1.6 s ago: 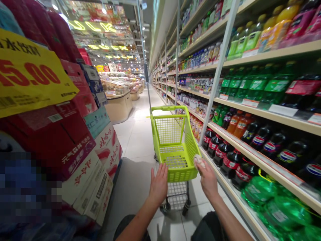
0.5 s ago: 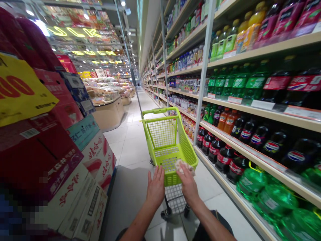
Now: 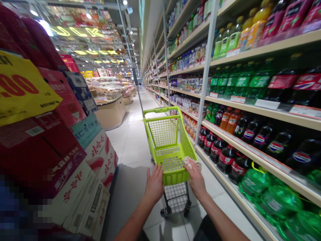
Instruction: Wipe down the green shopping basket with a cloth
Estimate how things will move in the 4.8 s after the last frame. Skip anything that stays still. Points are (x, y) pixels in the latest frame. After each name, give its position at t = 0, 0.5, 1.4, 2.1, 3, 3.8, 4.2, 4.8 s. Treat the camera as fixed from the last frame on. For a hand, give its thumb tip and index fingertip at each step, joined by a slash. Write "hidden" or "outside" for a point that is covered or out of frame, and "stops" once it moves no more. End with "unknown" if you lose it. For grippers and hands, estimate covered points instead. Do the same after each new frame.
green shopping cart: (170, 148) (170, 151) (165, 156) stops
small white cloth: (189, 162) (205, 159) (195, 161) (207, 161) (177, 156) (139, 151) (158, 156) (198, 158)
left hand: (160, 181)/(163, 170) (173, 178)/(177, 163) (165, 173)/(166, 156) (159, 169)/(159, 154) (157, 166)/(156, 152) (129, 162)/(128, 147) (149, 167)/(150, 152) (152, 168)/(153, 152)
right hand: (193, 174)/(184, 166) (211, 174)/(201, 163) (200, 177)/(192, 164) (212, 168)/(208, 162) (180, 161)/(178, 154) (146, 157)/(139, 152) (166, 162)/(159, 156) (203, 166)/(196, 158)

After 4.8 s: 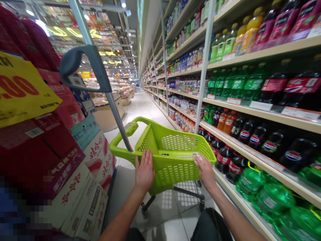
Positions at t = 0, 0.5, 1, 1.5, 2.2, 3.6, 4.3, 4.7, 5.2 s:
small white cloth: (197, 158) (202, 158) (196, 156) (185, 156) (161, 153) (216, 159) (184, 160) (167, 157) (146, 175)
left hand: (152, 168)/(152, 153) (153, 167)/(153, 152) (154, 170)/(153, 153) (140, 166)/(137, 152) (131, 165)/(129, 150) (153, 169)/(154, 154) (156, 171)/(157, 155) (145, 171)/(145, 156) (127, 185)/(126, 169)
right hand: (201, 166)/(195, 158) (204, 166)/(198, 158) (198, 164)/(191, 156) (186, 164)/(180, 156) (162, 159)/(155, 153) (215, 163)/(209, 156) (190, 168)/(183, 160) (174, 163)/(165, 155) (151, 180)/(144, 178)

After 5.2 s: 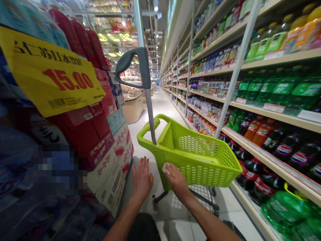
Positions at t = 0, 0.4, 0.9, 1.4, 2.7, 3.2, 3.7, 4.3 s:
small white cloth: (166, 168) (180, 172) (198, 170) (210, 180) (211, 190) (218, 186) (219, 170) (201, 182)
left hand: (149, 173)/(149, 159) (164, 173)/(166, 160) (179, 177)/(182, 164) (187, 170)/(190, 158) (208, 191)/(208, 183) (218, 195)/(218, 193) (186, 177)/(190, 170) (176, 163)/(178, 150)
right hand: (170, 174)/(164, 170) (185, 178)/(178, 172) (202, 182)/(195, 173) (219, 189)/(210, 179) (220, 191)/(213, 180) (227, 200)/(221, 186) (226, 191)/(215, 178) (207, 187)/(197, 178)

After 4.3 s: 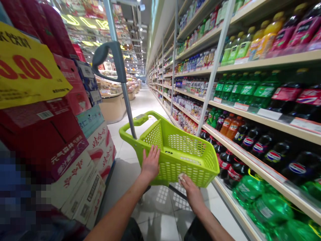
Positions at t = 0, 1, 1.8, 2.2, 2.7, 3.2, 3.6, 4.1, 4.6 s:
green shopping cart: (170, 153) (169, 155) (168, 153) (169, 152) (171, 152) (179, 148) stops
small white cloth: (182, 178) (147, 149) (170, 152) (198, 160) (198, 161) (154, 97) (159, 131) (166, 128) (167, 146)
left hand: (158, 162)/(160, 149) (136, 172)/(138, 157) (145, 159)/(148, 146) (146, 158)/(150, 146) (130, 144)/(128, 133) (144, 150)/(148, 139) (150, 152)/(153, 139) (153, 154)/(155, 139) (156, 157)/(157, 141)
right hand: (187, 181)/(179, 174) (152, 162)/(146, 155) (173, 161)/(166, 153) (199, 170)/(191, 160) (207, 175)/(198, 165) (164, 111)/(152, 103) (168, 134)/(157, 131) (173, 141)/(163, 137) (175, 161)/(167, 155)

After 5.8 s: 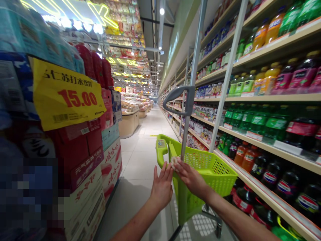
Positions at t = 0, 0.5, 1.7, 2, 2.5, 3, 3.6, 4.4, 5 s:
green shopping cart: (194, 172) (194, 172) (191, 173) (186, 172) (182, 171) (178, 168) (175, 170) (186, 169) (188, 167)
small white cloth: (175, 163) (180, 150) (182, 162) (191, 169) (193, 170) (200, 169) (186, 171) (190, 163) (192, 169)
left hand: (172, 184)/(173, 167) (167, 177)/(170, 161) (171, 173)/(173, 165) (181, 180)/(181, 170) (176, 178)/(175, 164) (176, 172)/(172, 160) (176, 177)/(174, 165) (175, 175)/(176, 164) (192, 173)/(192, 161)
right hand: (182, 167)/(172, 162) (189, 153)/(178, 148) (187, 173)/(181, 165) (196, 179)/(187, 170) (202, 185)/(192, 173) (207, 183)/(198, 170) (196, 189)/(185, 179) (196, 177)/(188, 166) (199, 176)/(198, 161)

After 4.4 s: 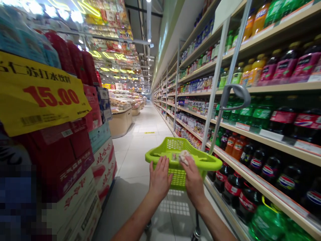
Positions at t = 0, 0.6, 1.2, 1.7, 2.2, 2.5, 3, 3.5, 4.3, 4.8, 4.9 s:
green shopping cart: (180, 164) (182, 162) (177, 161) (174, 163) (166, 165) (166, 165) (167, 165) (169, 166) (172, 166) stops
small white cloth: (184, 157) (186, 163) (166, 157) (168, 157) (188, 161) (186, 161) (160, 159) (170, 160) (149, 160) (156, 158) (152, 159)
left hand: (170, 171)/(170, 159) (186, 167)/(185, 156) (159, 162)/(164, 152) (162, 160)/(166, 151) (184, 167)/(187, 157) (183, 167)/(187, 158) (160, 166)/(165, 156) (164, 167)/(169, 157) (147, 167)/(153, 155) (154, 164)/(158, 153) (151, 165)/(155, 154)
right hand: (190, 171)/(182, 160) (192, 169)/(191, 155) (202, 161)/(199, 156) (200, 161)/(198, 154) (200, 163)/(199, 153) (200, 164)/(201, 153) (192, 164)/(191, 156) (187, 167)/(186, 161) (195, 168)/(191, 164) (198, 169)/(193, 165) (198, 169)/(194, 165)

